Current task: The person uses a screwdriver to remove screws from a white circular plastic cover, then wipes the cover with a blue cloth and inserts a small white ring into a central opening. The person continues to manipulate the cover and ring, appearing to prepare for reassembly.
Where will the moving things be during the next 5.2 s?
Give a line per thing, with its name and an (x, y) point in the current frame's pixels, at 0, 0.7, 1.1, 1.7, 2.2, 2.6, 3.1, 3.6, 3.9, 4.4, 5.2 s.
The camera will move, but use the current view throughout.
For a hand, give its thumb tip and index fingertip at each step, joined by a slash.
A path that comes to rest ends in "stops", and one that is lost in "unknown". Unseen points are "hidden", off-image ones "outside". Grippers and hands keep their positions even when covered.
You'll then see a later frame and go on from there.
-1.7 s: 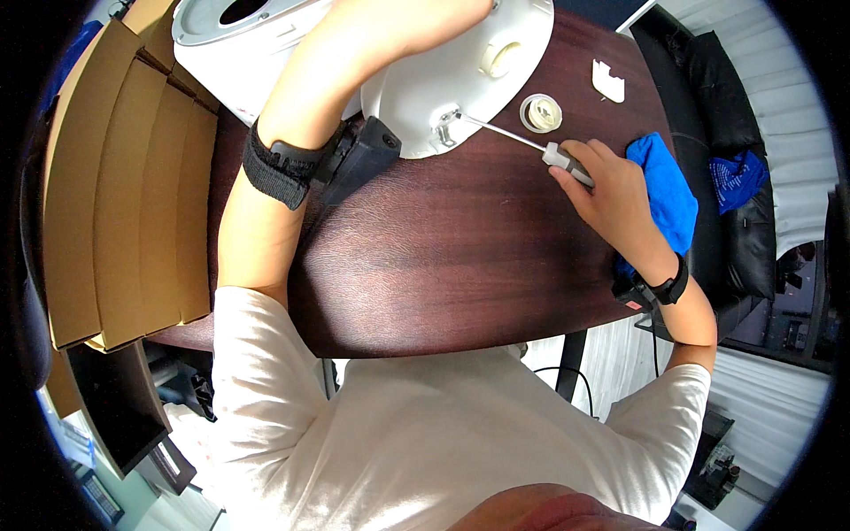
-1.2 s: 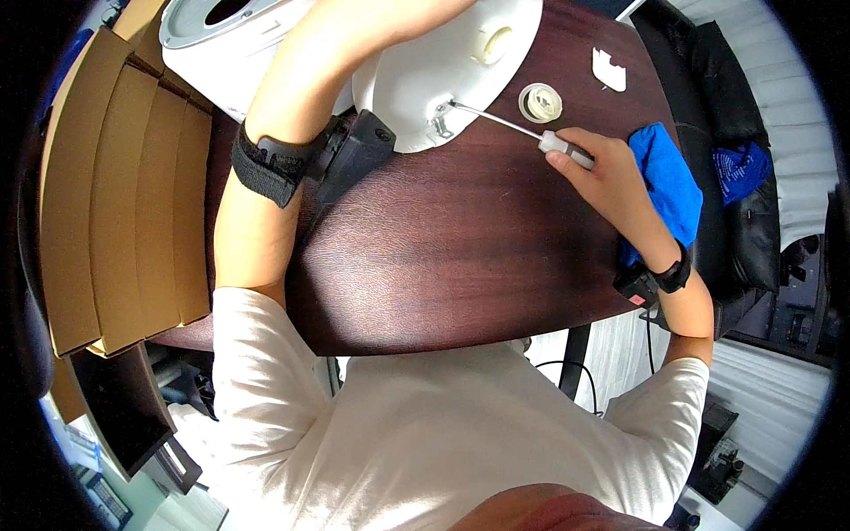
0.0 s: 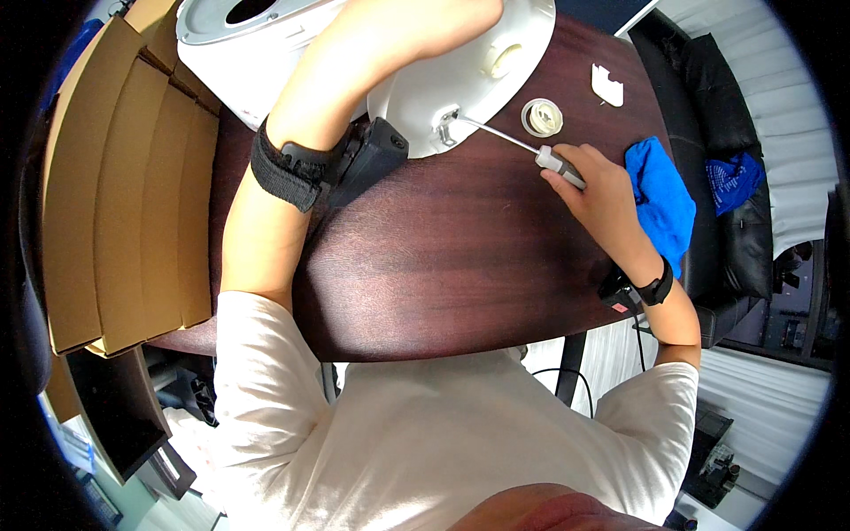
gray and white screwdriver: (526, 147) (529, 151) (528, 146) (526, 145) (511, 162) (510, 169) (530, 148) (524, 144) (521, 145) (522, 145) (508, 152)
right hand: (549, 175)/(559, 154) (548, 178)/(555, 155) (548, 177)/(557, 155) (546, 174)/(556, 154) (523, 187)/(527, 188) (530, 175)/(511, 205) (549, 176)/(560, 157) (541, 169)/(551, 152) (539, 171)/(550, 153) (542, 171)/(552, 154) (516, 174)/(521, 178)

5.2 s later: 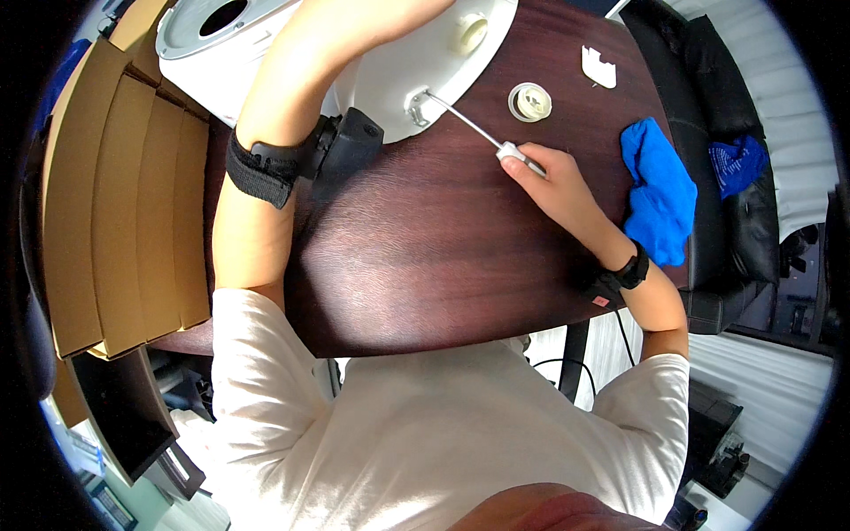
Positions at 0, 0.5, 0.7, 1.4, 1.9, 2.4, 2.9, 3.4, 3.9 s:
white round plastic cover: (425, 48) (420, 48) (418, 42) (439, 51) (453, 41) (461, 97) (486, 99) (472, 91) (492, 86)
gray and white screwdriver: (491, 139) (485, 145) (484, 138) (559, 142) (606, 126) (566, 187) (564, 174) (548, 181) (544, 185)
left hand: outside outside outside outside outside (505, 13)/outside (487, 57)/outside (473, 47)/outside (464, 25)/(461, 12)
right hand: (501, 161)/(508, 165) (503, 149)/(496, 183) (500, 153)/(499, 176) (577, 172)/(584, 159) (613, 165)/(619, 150) (592, 213)/(601, 185) (584, 195)/(592, 174) (570, 206)/(576, 189) (564, 208)/(572, 192)

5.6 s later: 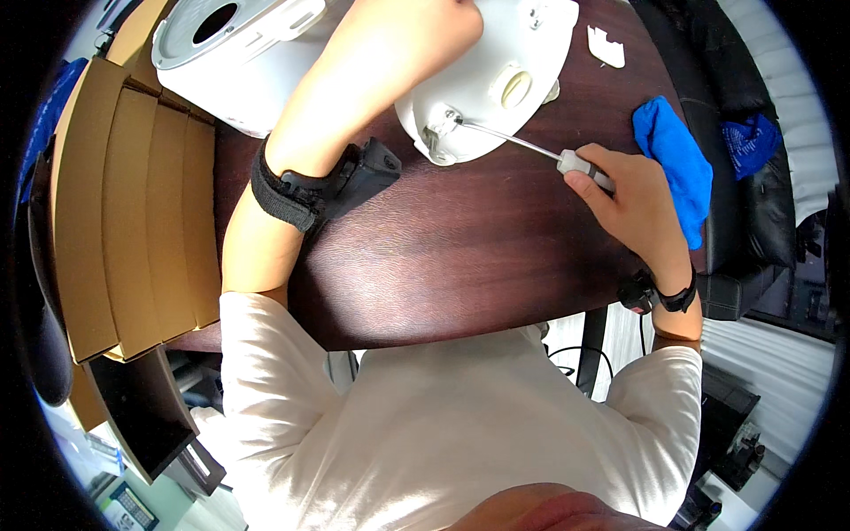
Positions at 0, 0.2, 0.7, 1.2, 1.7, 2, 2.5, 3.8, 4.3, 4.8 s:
white round plastic cover: (486, 66) (489, 65) (479, 56) (488, 53) (482, 43) (480, 41) (478, 42) (480, 39) (469, 42) (488, 58)
gray and white screwdriver: (542, 151) (545, 151) (526, 145) (515, 156) (506, 153) (506, 152) (502, 158) (491, 171) (536, 160) (645, 47)
right hand: (566, 175)/(578, 166) (570, 173)/(580, 166) (547, 170)/(563, 178) (531, 179)/(539, 198) (525, 169)/(520, 197) (524, 164)/(519, 198) (527, 164)/(513, 204) (515, 178)/(494, 220) (554, 183)/(559, 191) (611, 65)/(624, 61)

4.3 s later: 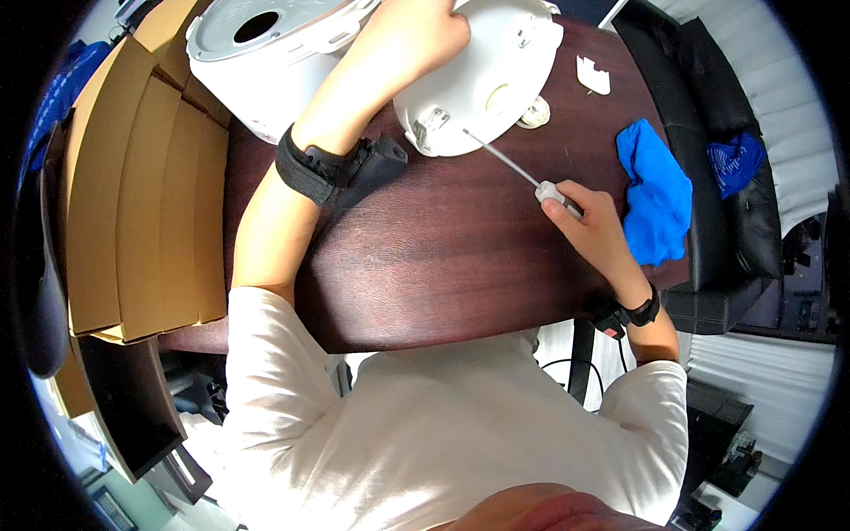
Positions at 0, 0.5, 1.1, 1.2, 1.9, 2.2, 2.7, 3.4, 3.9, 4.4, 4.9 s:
white round plastic cover: (475, 69) (493, 83) (513, 88) (525, 82) (524, 97) (517, 147) (559, 76) (538, 40) (479, 65) (473, 72) (477, 74)
gray and white screwdriver: (529, 178) (628, 74) (605, 28) (632, 36) (612, 125) (616, 103) (633, 132) (610, 126) (541, 164) (524, 166) (534, 156)
left hand: (452, 12)/outside (482, 25)/(504, 2) (493, 47)/(496, 15) (486, 45)/(482, 15) (486, 27)/(496, 8) (520, 62)/(522, 44) (541, 57)/(516, 26) outside outside (474, 2)/outside (483, 8)/outside
right hand: (545, 197)/(549, 206) (598, 91)/(609, 87) (591, 53)/(596, 38) (607, 54)/(611, 47) (595, 130)/(591, 128) (590, 122)/(587, 124) (605, 125)/(595, 124) (588, 128)/(582, 126) (560, 193)/(561, 171) (543, 194)/(544, 169) (556, 181)/(554, 154)

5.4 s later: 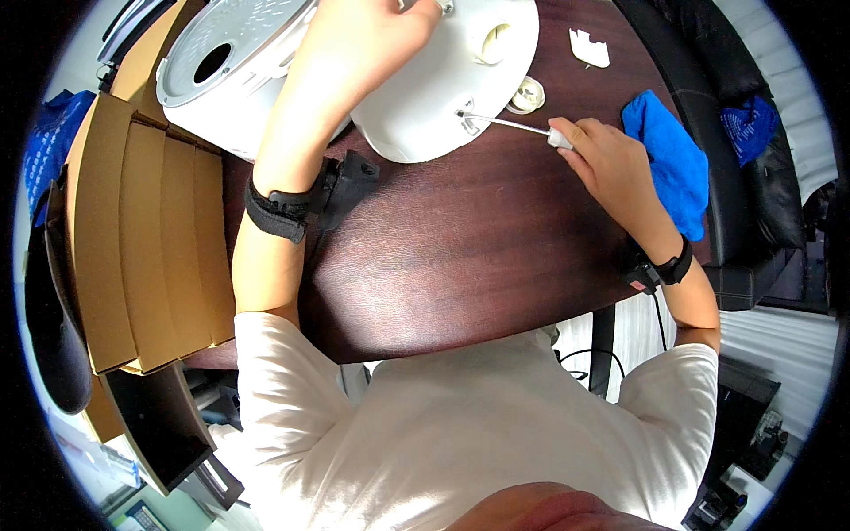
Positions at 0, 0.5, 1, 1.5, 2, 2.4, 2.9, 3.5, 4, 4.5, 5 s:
white round plastic cover: (444, 69) (442, 64) (440, 60) (438, 61) (435, 63) (435, 63) (429, 59) stops
gray and white screwdriver: (531, 129) (523, 142) (520, 154) (530, 124) (523, 128) (512, 141) (527, 119) (524, 116) (510, 141) (526, 126) (524, 118)
right hand: (563, 151)/(554, 121) (542, 167)/(535, 141) (539, 169)/(525, 166) (559, 147)/(551, 118) (549, 151)/(544, 124) (529, 159)/(520, 146) (554, 140)/(546, 113) (551, 137)/(543, 109) (525, 162)/(521, 149) (548, 148)/(545, 121) (550, 137)/(542, 111)

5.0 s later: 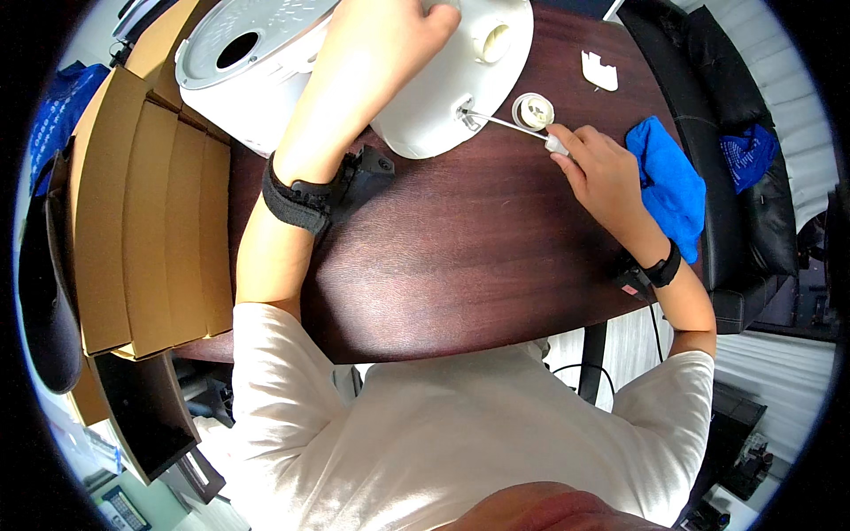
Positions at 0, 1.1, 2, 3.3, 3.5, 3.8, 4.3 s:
gray and white screwdriver: (533, 134) (529, 148) (529, 130) (524, 144) (515, 150) (522, 131) (529, 137)
right hand: (556, 155)/(551, 129) (547, 169)/(541, 145) (553, 152)/(548, 126) (538, 161)/(533, 135) (528, 164)/(517, 159) (543, 155)/(542, 129) (551, 159)/(548, 134)

